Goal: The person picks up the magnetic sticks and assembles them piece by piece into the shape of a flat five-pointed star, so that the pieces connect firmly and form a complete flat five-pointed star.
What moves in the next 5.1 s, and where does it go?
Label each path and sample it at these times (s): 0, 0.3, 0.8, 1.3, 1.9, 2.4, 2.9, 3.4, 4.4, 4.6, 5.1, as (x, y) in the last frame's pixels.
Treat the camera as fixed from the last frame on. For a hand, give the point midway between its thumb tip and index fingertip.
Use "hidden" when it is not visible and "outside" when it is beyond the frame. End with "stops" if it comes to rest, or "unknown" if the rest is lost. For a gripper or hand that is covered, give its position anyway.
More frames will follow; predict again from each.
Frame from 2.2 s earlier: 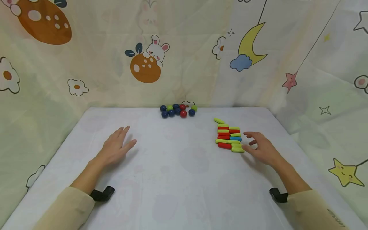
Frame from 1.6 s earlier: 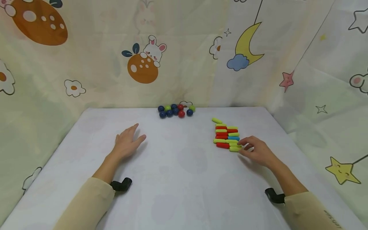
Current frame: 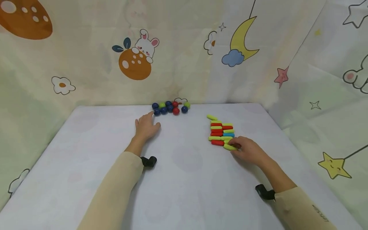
dark blue magnetic ball: (157, 112) (157, 112) (157, 112) (158, 116) (159, 121) (161, 124) (164, 127) (167, 133) (169, 139) stops
yellow-green magnetic stick: (230, 148) (230, 148) (230, 150) (230, 151) (223, 150) (212, 149) (204, 148) (197, 146) (189, 142) (186, 142) (182, 143)
left hand: (156, 117) (157, 113) (157, 112) (157, 115) (160, 121) (161, 124) (164, 127) (167, 132) (170, 139) stops
right hand: (232, 150) (233, 150) (230, 151) (230, 152) (223, 151) (212, 150) (203, 149) (197, 147) (188, 143) (185, 141) (181, 143)

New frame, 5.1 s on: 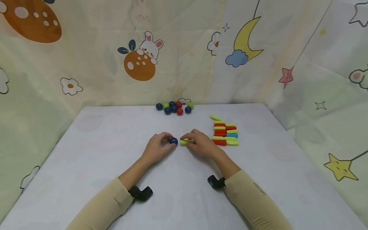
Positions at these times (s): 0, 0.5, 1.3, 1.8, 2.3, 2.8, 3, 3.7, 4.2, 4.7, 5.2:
yellow-green magnetic stick: (186, 142) (184, 142) (183, 142) (181, 143) (179, 141) (178, 139) (177, 138) (174, 137) stops
right hand: (184, 143) (182, 143) (182, 144) (182, 145) (179, 142) (177, 141) (176, 140) (176, 138) (181, 137) (190, 136) (199, 136)

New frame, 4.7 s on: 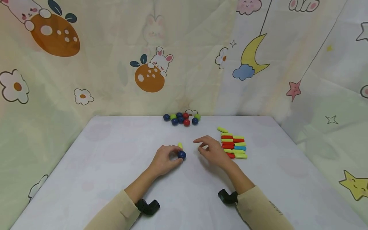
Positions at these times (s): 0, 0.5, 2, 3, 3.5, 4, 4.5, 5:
red magnetic stick: (229, 155) hidden (227, 155) (226, 156) (221, 154) (216, 151) (208, 148) (200, 149)
right hand: (197, 146) (207, 147) (230, 155) (227, 159) (221, 157) (216, 155) (208, 150) (199, 151)

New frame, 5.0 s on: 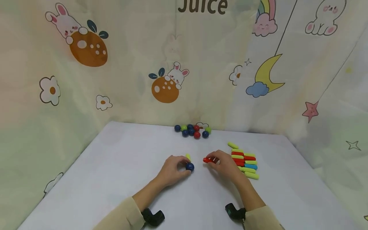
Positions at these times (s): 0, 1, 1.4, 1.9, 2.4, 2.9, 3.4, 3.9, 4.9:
red magnetic stick: (209, 160) (201, 167) (201, 168) (200, 164) stops
red magnetic ball: (197, 135) (197, 135) (197, 135) (197, 135) (197, 135) (198, 134) (197, 135) (200, 140) (202, 147)
right hand: (208, 162) (199, 169) (200, 166) (202, 153) (200, 142) (198, 136) (196, 137) (198, 141) (201, 147)

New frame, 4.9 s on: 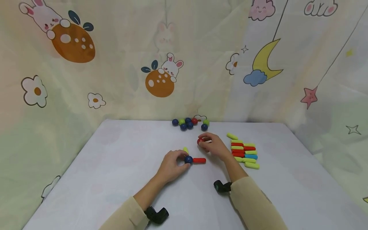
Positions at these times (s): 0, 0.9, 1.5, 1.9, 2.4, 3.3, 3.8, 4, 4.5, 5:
red magnetic ball: (201, 142) (207, 150) (210, 155) (209, 158) stops
right hand: (200, 141) (206, 150) (210, 156) (209, 158) (210, 158) (222, 156) (239, 153) (244, 153) (252, 159) (251, 166)

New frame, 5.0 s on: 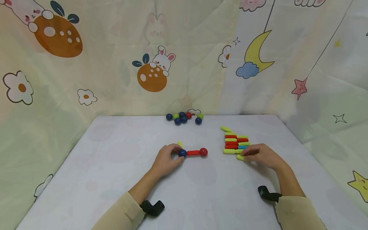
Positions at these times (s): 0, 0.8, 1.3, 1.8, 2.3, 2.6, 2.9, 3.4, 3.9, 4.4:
yellow-green magnetic stick: (243, 158) (241, 160) (241, 156) (232, 149) (226, 147) (225, 140) (216, 139) (208, 140) (207, 141) (206, 143)
right hand: (244, 158) (243, 163) (241, 155) (234, 148) (228, 142) (227, 137) (219, 136) (210, 137) (208, 138) (207, 141)

